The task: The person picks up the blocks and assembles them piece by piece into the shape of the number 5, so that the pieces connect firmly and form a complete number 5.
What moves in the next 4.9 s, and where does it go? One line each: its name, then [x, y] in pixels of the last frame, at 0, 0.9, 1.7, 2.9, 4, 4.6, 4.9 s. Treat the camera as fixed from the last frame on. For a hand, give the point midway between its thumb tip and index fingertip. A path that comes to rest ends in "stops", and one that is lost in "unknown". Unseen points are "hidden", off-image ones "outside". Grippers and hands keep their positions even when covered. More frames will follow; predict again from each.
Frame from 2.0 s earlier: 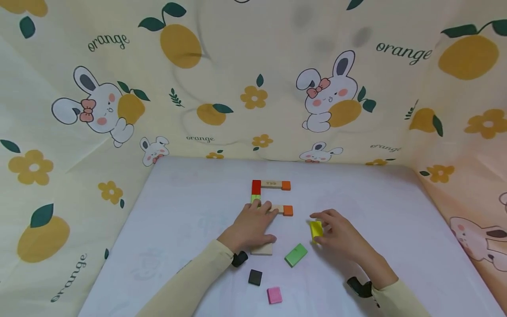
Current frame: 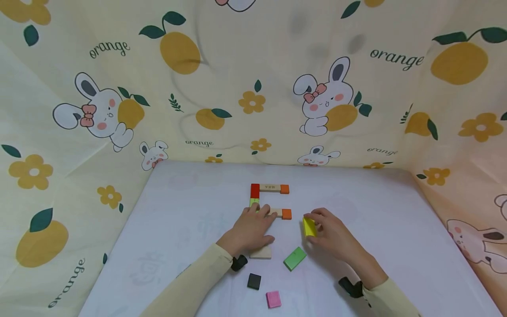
yellow rectangular block: [310, 227] [295, 227] [288, 228] stops
right hand: [310, 228] [295, 226] [288, 230] [288, 228] [289, 227] [291, 222] [291, 221]

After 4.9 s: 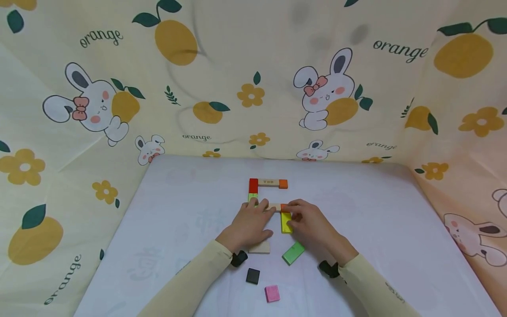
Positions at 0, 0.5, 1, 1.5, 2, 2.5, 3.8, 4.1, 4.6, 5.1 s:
green rectangular block: [293, 253] [293, 253] [293, 253] [293, 253] [293, 253] [293, 253] [294, 252] [295, 252] [290, 240] [285, 240]
left hand: [279, 221] [279, 221] [278, 221] [279, 221] [279, 220] [280, 218] [298, 255] [298, 254] [292, 242] [288, 243]

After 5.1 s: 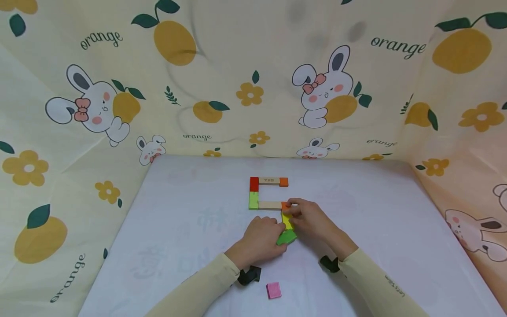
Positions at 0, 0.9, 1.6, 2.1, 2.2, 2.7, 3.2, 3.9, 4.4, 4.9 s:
left hand: [288, 240] [288, 241] [287, 242] [285, 242] [284, 240] [270, 244] stops
right hand: [291, 217] [290, 216] [291, 216] [292, 216] [293, 215] [295, 234] [295, 246] stops

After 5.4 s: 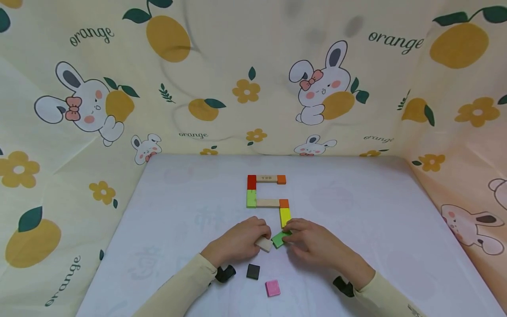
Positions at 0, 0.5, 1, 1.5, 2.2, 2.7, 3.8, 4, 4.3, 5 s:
black square block: [253, 271] [253, 271] [253, 271] [253, 271] [253, 272] [252, 272] [246, 231] stops
left hand: [269, 243] [269, 244] [270, 244] [257, 237] [263, 275] [263, 274] [255, 231] stops
right hand: [292, 244] [292, 244] [291, 243] [291, 240] [277, 253] stops

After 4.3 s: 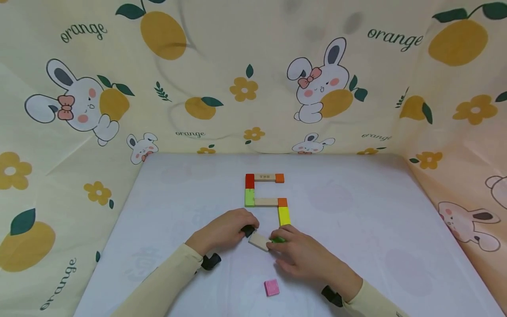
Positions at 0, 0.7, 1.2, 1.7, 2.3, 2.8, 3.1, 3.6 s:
pink square block: [272, 287] [272, 287] [272, 287] [272, 291] [272, 291] [271, 291] [261, 269] hidden
left hand: [257, 230] [255, 228] [265, 267] [280, 292] [278, 292] [278, 293] [269, 273] unknown

